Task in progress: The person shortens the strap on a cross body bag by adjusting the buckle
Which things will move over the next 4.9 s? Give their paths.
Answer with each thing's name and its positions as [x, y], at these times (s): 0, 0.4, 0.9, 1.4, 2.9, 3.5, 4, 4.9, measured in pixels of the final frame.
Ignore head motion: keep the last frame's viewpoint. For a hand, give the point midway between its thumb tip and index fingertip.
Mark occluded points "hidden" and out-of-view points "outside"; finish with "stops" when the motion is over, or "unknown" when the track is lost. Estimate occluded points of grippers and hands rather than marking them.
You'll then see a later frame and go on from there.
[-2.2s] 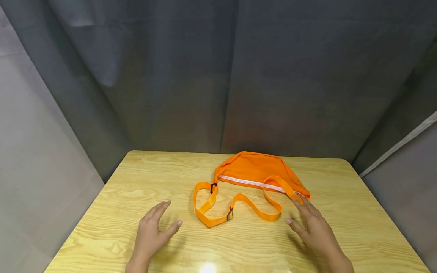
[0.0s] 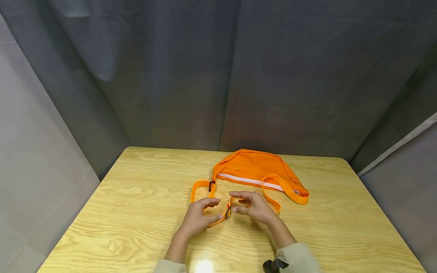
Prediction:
orange cross body bag strap with black buckle: [228, 213] [228, 214] [227, 218] [226, 219] [223, 221] [226, 220] [229, 221] [230, 223]
left hand: [227, 206] [227, 206] [225, 216] [223, 215] [232, 221] [233, 221] [235, 221] [235, 224]
right hand: [237, 199] [237, 200] [238, 210] [239, 213] [241, 214] [244, 213] [241, 215] [245, 218]

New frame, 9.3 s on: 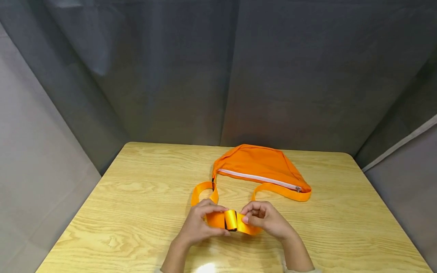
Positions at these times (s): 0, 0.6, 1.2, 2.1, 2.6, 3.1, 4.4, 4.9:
left hand: [235, 221] [234, 218] [230, 219] [217, 213] [227, 214] [229, 213] [220, 211] [235, 217]
right hand: [248, 215] [242, 215] [238, 220] [245, 216] [241, 215] [240, 214] [242, 215] [238, 216]

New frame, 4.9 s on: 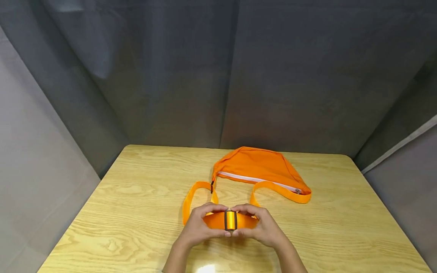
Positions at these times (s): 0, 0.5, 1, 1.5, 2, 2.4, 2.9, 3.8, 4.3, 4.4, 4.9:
left hand: [235, 219] [236, 223] [235, 221] [236, 221] [234, 219] [234, 218] [231, 218] [215, 216] [229, 215] [230, 214] [226, 214]
right hand: [238, 219] [250, 218] [250, 217] [248, 216] [249, 216] [241, 215] stops

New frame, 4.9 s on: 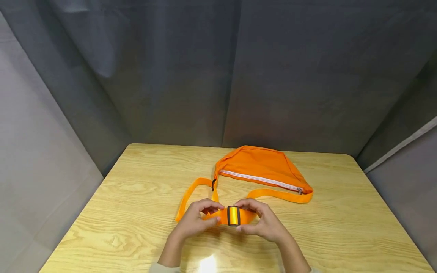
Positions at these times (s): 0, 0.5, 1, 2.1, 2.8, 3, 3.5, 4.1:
left hand: [227, 212] [230, 214] [234, 217] stops
right hand: [242, 215] [240, 215] [250, 212] stops

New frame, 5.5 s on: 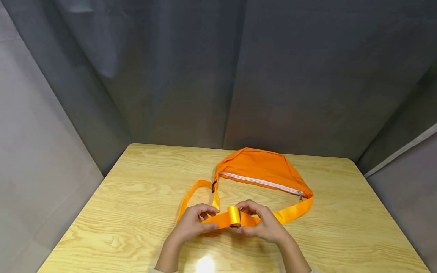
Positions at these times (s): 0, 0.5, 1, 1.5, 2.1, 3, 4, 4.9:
orange cross body bag strap with black buckle: [234, 217] [239, 217] [237, 216] [243, 214] [241, 215] [232, 219] [229, 219] [232, 222]
left hand: [225, 217] [218, 215] [233, 215] [218, 214] [229, 213] [237, 218] [235, 218] [238, 221]
right hand: [241, 218] [246, 217] [244, 217] [250, 213] [248, 214] [253, 216] [255, 216] [252, 213]

